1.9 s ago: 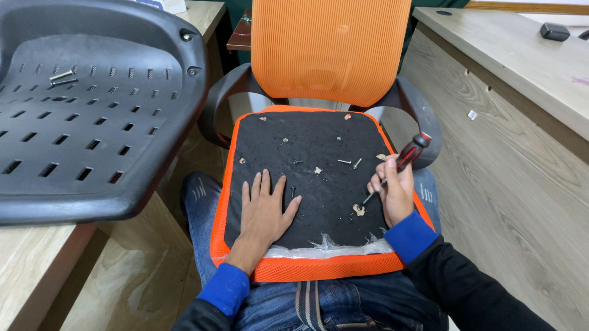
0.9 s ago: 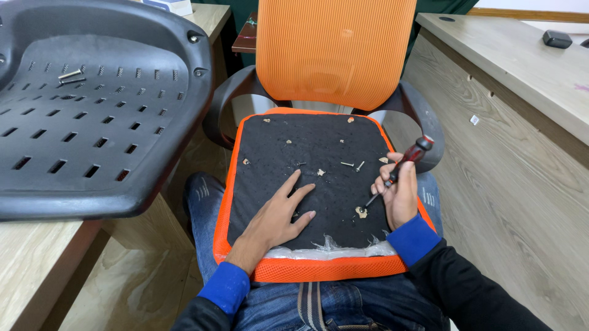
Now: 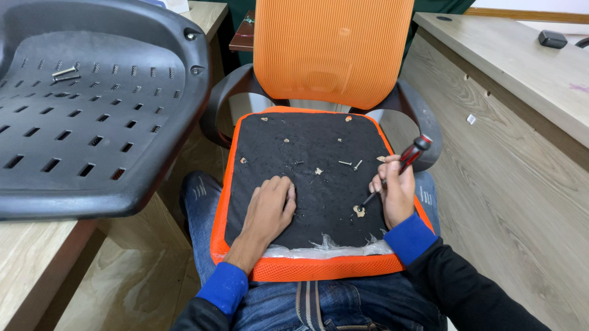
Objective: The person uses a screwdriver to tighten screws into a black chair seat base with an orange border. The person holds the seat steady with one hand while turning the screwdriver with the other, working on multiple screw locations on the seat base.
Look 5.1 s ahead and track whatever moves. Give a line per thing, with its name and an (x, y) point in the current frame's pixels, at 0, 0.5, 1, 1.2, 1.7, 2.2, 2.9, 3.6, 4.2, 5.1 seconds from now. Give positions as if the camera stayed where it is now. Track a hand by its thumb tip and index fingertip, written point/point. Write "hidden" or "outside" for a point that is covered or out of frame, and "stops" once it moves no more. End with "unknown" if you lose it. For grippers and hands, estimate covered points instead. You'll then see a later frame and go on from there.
left hand: (293, 197)/(291, 192) (303, 204)/(296, 175) (303, 203)/(297, 182) (304, 204)/(298, 181) (303, 204)/(299, 183) (304, 204)/(298, 184) (303, 204)/(294, 181) (303, 204)/(297, 184) stops
right hand: (394, 158)/(386, 156) (408, 158)/(388, 156) (407, 159)/(388, 156) (398, 162)/(383, 154) (398, 161)/(381, 159) (397, 162)/(382, 156) (406, 161)/(389, 153) (406, 162)/(384, 153) (398, 161)/(379, 157) (410, 163)/(389, 153)

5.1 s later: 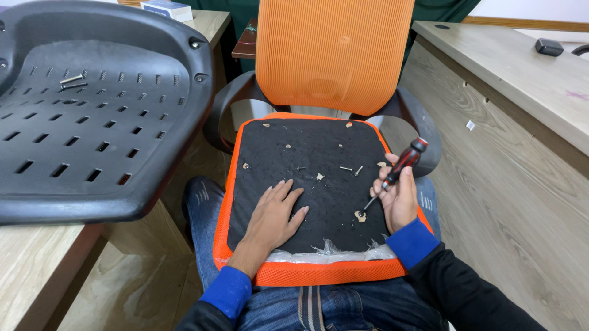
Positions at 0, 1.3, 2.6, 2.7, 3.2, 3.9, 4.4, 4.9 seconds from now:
right hand: (410, 168)/(389, 158) (393, 169)/(386, 165) (405, 167)/(384, 161) (397, 169)/(385, 165) (404, 169)/(384, 163) (391, 167)/(387, 167) (398, 164)/(386, 164) (402, 166)/(386, 163)

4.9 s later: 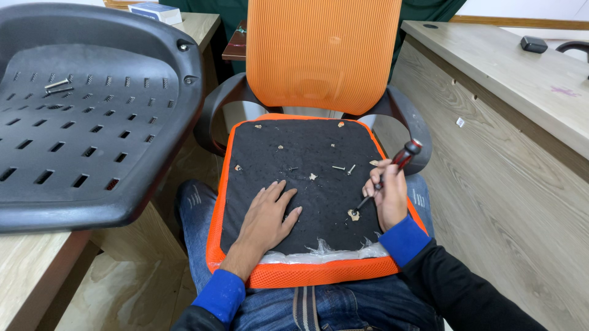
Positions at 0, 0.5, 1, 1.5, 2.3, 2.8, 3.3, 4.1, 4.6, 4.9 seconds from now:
right hand: (394, 164)/(378, 161) (395, 165)/(380, 160) (397, 163)/(381, 162) (398, 162)/(381, 162) (386, 166)/(382, 163) (392, 166)/(375, 163) (400, 166)/(378, 159) (385, 164)/(382, 163) (388, 163)/(380, 164) (382, 168)/(374, 164)

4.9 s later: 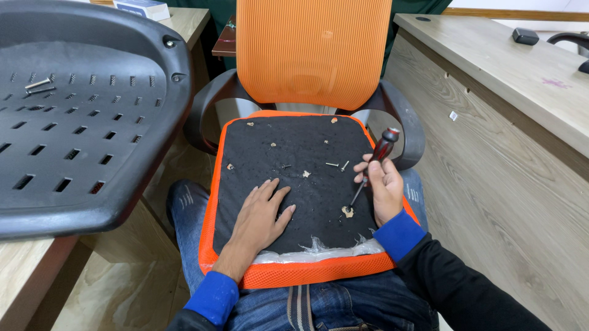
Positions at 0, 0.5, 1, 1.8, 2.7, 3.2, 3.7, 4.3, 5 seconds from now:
red and black screwdriver: (375, 165) (376, 164) (372, 164) (384, 169) (386, 173) (381, 169) (380, 168) (384, 170) (370, 170)
right hand: (374, 164)/(366, 160) (383, 161)/(369, 155) (375, 164)/(365, 156) (382, 162)/(379, 156) (374, 162)/(373, 160) (375, 160)/(372, 159) (375, 162)/(373, 158) (385, 160)/(374, 158) (380, 160)/(364, 155)

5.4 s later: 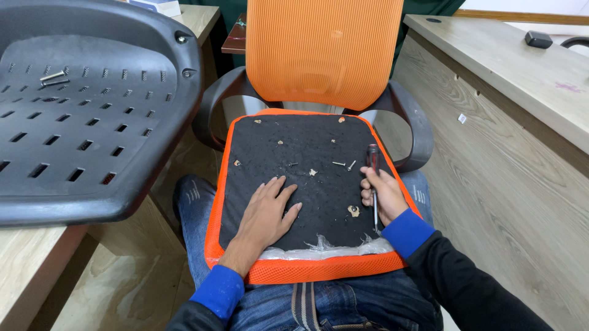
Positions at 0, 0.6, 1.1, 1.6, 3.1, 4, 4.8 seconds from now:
red and black screwdriver: (374, 182) (343, 195) (358, 185) (350, 212) (355, 216) (333, 192) (366, 175)
left hand: (298, 206)/(293, 186) (308, 219)/(301, 192) (294, 217)/(290, 191) (268, 202)/(235, 176) (275, 218)/(281, 211) (273, 212)/(274, 205) (287, 205)/(282, 200)
right hand: (368, 170)/(361, 172) (330, 204)/(339, 192) (343, 190)/(354, 183) (330, 220)/(343, 212) (335, 222)/(343, 215) (321, 194)/(329, 188) (371, 156)/(364, 164)

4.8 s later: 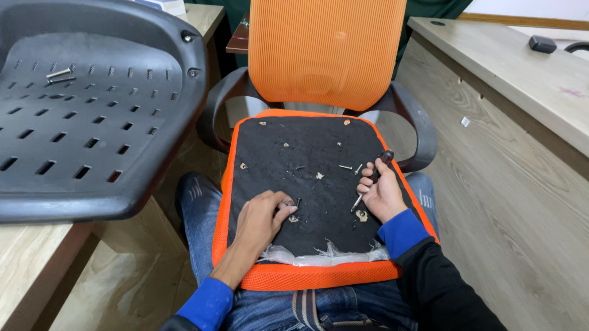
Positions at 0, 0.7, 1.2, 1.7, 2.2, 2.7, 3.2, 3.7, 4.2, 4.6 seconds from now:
red and black screwdriver: (373, 178) (368, 178) (367, 180) (368, 179) (357, 166) (309, 171) (315, 173) (314, 175) (311, 177) (308, 175)
small black screw: (298, 202) (311, 221) stops
left hand: (295, 207)/(289, 202) (289, 195)/(287, 184) (294, 217)/(296, 208) (286, 205)/(286, 200) (293, 211)/(288, 205) (294, 216)/(292, 202) (298, 220)/(292, 210) stops
right hand: (378, 159)/(371, 167) (370, 159)/(363, 166) (370, 159)/(363, 167) (378, 156)/(361, 167) (365, 157)/(353, 154) (305, 170)/(303, 160) (310, 172)/(309, 161) (310, 174)/(306, 162) (319, 173)/(297, 173) (324, 164)/(300, 172)

